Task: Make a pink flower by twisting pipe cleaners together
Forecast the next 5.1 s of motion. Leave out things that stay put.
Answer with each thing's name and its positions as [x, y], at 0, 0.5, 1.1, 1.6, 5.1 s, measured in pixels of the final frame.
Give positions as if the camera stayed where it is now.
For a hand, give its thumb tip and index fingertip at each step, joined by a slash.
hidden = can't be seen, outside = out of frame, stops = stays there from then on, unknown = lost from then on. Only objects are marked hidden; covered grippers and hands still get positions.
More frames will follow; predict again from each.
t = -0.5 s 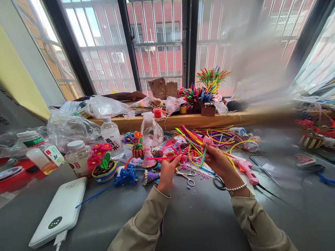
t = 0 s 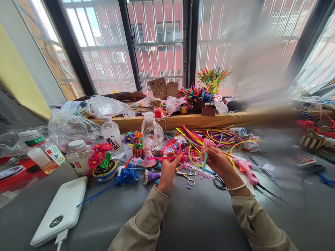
pale pink flower with teal stem: [208, 146] [199, 150] [200, 150] [201, 148] hidden
right hand: [208, 149]/[206, 153] [202, 151]/[200, 149] [202, 153]/[200, 150] [201, 151]/[202, 151] [251, 146]/[247, 144]

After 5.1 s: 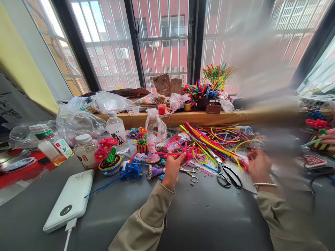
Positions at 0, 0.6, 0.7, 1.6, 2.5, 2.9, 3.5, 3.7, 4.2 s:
hot pink twisted pipe cleaner bunch: [185, 152] [187, 153] [187, 153] [190, 154] [192, 155] stops
left hand: [186, 153]/[179, 148] [187, 153]/[178, 148] [188, 153]/[181, 150] [190, 156]/[188, 154] [192, 157]/[184, 153] stops
right hand: [257, 145]/[253, 143] [188, 155]/[189, 162] [189, 155]/[190, 162] [197, 154]/[195, 157] [198, 159]/[199, 154] [199, 158]/[197, 156] [199, 160]/[195, 158] [199, 161]/[194, 160] [198, 162]/[195, 161]

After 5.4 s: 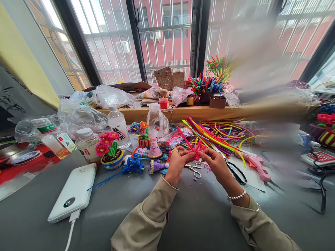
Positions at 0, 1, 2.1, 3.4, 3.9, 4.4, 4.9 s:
left hand: [195, 153]/[182, 149] [196, 152]/[188, 149] [198, 155]/[191, 151] [195, 154]/[189, 150] [196, 154]/[187, 151] [197, 154]/[185, 151] [196, 152]/[183, 150]
right hand: [200, 153]/[201, 157] [201, 153]/[200, 155] [203, 154]/[202, 157] [205, 157]/[201, 153] [205, 158]/[200, 156] [203, 158]/[200, 157] [201, 157]/[201, 157]

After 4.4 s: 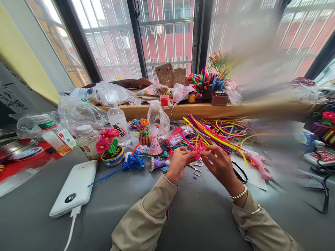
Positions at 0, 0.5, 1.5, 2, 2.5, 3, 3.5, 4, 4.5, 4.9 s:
left hand: [198, 151]/[185, 149] [196, 150]/[184, 148] [197, 150]/[185, 147] [197, 150]/[183, 148] [197, 150]/[186, 147] [198, 150]/[184, 147] [201, 154]/[192, 149] [204, 158]/[192, 150] [197, 151]/[189, 149] [196, 149]/[185, 147]

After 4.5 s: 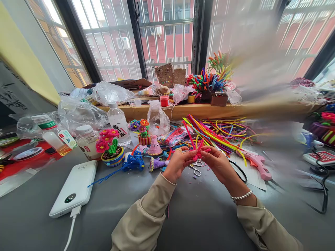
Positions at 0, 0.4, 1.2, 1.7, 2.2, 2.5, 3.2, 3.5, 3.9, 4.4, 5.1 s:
left hand: [197, 151]/[189, 149] [195, 149]/[185, 147] [198, 151]/[184, 147] [194, 148]/[182, 147] [198, 152]/[189, 148] [198, 152]/[189, 147] [196, 154]/[188, 151] [195, 154]/[188, 153] [198, 153]/[185, 151] [198, 153]/[190, 150] [198, 152]/[187, 152]
right hand: [203, 153]/[202, 150] [199, 154]/[198, 152] [200, 155]/[202, 159] [195, 156]/[194, 157] [202, 151]/[201, 154] [201, 153]/[201, 156] [204, 156]/[199, 154] [202, 158]/[199, 157] [201, 155]/[203, 160] [203, 153]/[206, 163] [201, 153]/[199, 156]

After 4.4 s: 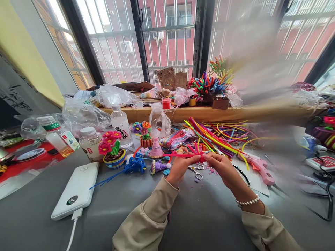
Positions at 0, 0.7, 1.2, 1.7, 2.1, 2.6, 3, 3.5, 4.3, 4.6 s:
right hand: [205, 156]/[208, 166] [204, 156]/[201, 159] [205, 153]/[203, 158] [200, 157]/[201, 161] [201, 158]/[201, 163] [201, 158]/[197, 161] [203, 157]/[205, 161] [205, 156]/[206, 163] [205, 153]/[204, 159] [207, 153]/[205, 158]

